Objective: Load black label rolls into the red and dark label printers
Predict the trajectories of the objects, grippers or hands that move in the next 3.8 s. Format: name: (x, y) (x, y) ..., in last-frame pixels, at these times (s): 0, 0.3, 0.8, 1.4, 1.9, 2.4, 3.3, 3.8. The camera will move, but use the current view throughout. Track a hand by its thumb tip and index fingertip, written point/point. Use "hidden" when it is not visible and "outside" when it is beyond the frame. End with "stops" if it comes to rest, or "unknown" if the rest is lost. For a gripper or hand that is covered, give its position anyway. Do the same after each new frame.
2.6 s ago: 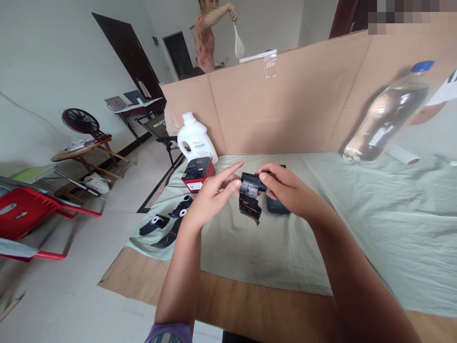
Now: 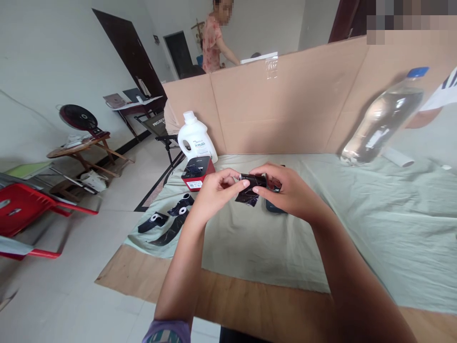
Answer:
dark label printer: (275, 206) (275, 206) (275, 206) (275, 206) (275, 206) (275, 206) (284, 194) (282, 198)
black label roll: (252, 182) (242, 193) (229, 201) (201, 196) stops
black label roll: (181, 212) (181, 212) (181, 212) (181, 212) (181, 212) (215, 204) (278, 187) (278, 191)
left hand: (249, 181)/(241, 184) (243, 199)/(236, 195) (227, 205)/(223, 211) (211, 207)/(213, 204) (213, 216)/(218, 212) (227, 224)/(231, 223) (281, 203)/(276, 213) (286, 204)/(279, 215)
right hand: (256, 188)/(249, 179) (246, 199)/(240, 193) (229, 207)/(223, 200) (196, 199)/(194, 193) (187, 207)/(187, 197) unknown

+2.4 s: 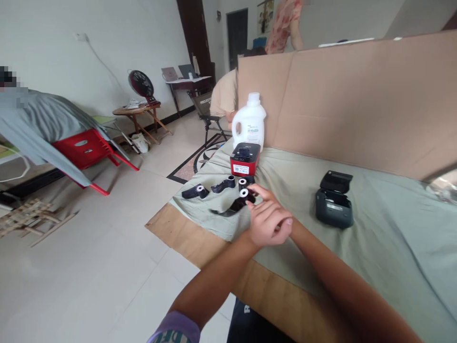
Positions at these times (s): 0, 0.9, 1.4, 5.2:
dark label printer: (334, 203) (350, 210) (340, 213) outside
black label roll: (262, 195) (341, 199) (342, 204) hidden
left hand: (291, 220)/(290, 220) (347, 217)/(332, 226) (353, 221)/(337, 230) (244, 154)/(246, 149)

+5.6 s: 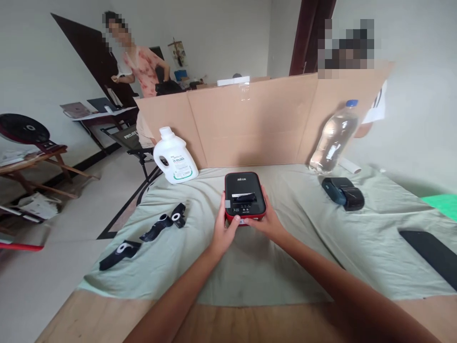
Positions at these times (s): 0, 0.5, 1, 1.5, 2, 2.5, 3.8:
red and black label printer: (244, 198) (256, 206) (257, 206) (257, 207) (258, 209) (256, 207) hidden
black label roll: hidden hidden hidden hidden hidden (256, 202) (188, 189)
left hand: (237, 213)/(224, 193) (249, 218)/(238, 200) (249, 220)/(242, 211) (249, 221)/(242, 216) (252, 226)/(252, 220) (252, 227)/(252, 222) unknown
right hand: (244, 219)/(260, 183) (255, 225)/(272, 194) (258, 225)/(270, 198) (258, 225)/(266, 201) (260, 226)/(271, 197) (256, 201)/(250, 201) (195, 192)/(196, 186)

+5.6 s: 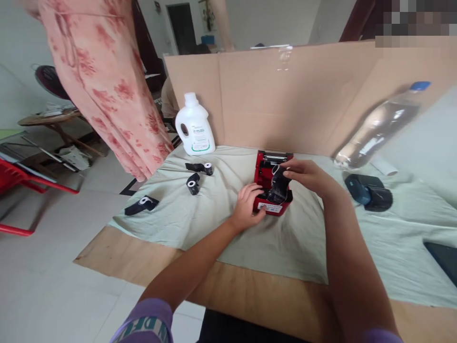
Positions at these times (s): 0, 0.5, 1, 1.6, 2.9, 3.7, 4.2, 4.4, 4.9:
black label roll: (281, 177) (270, 183) (272, 189) hidden hidden hidden hidden hidden hidden
left hand: (265, 208)/(265, 193) (266, 207)/(269, 195) (266, 207)/(270, 196) (259, 200)/(262, 191) (244, 182)/(242, 177) (259, 183)/(258, 171) stops
right hand: (281, 173)/(277, 169) (273, 180)/(266, 178) (286, 163)/(284, 168) (287, 184)/(287, 168) (286, 183)/(286, 171) stops

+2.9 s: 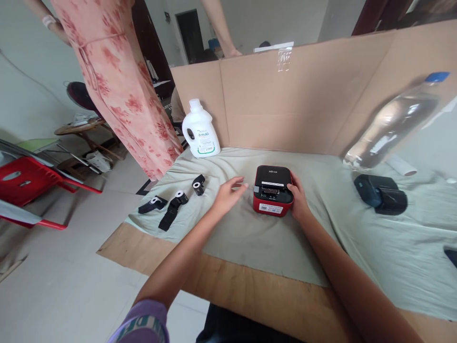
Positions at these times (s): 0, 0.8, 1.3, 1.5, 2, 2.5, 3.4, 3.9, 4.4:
red and black label printer: (273, 191) (273, 190) (273, 191) (272, 191) (273, 192) (273, 190) (225, 154) (209, 158) (209, 159)
left hand: (244, 183)/(244, 178) (260, 185)/(260, 172) (260, 185)/(260, 173) (259, 185)/(260, 172) (260, 186)/(259, 173) (260, 186)/(259, 172) (211, 157)/(212, 157) (198, 158)/(198, 158) unknown
right hand: (287, 185)/(287, 172) (287, 186)/(287, 172) (288, 187)/(287, 172) (288, 188)/(287, 172) (289, 186)/(287, 173) (288, 187)/(286, 173) (224, 167)/(231, 150) (207, 165)/(214, 152) (221, 170)/(225, 159)

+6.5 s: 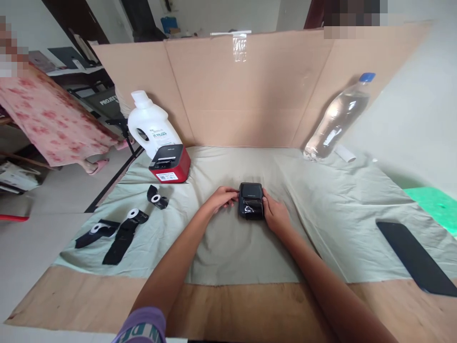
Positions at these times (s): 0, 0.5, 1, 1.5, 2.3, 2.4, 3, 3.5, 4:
black label roll: hidden hidden hidden (251, 194) (254, 189) (253, 185) (192, 201) (178, 203) (180, 208)
left hand: (240, 195)/(240, 195) (239, 195)/(240, 195) (240, 194)/(241, 190) (242, 180)/(242, 184) (251, 194)/(254, 190) (250, 191)/(252, 186) (197, 202)/(193, 201) (185, 207)/(182, 200) (163, 212)/(160, 207)

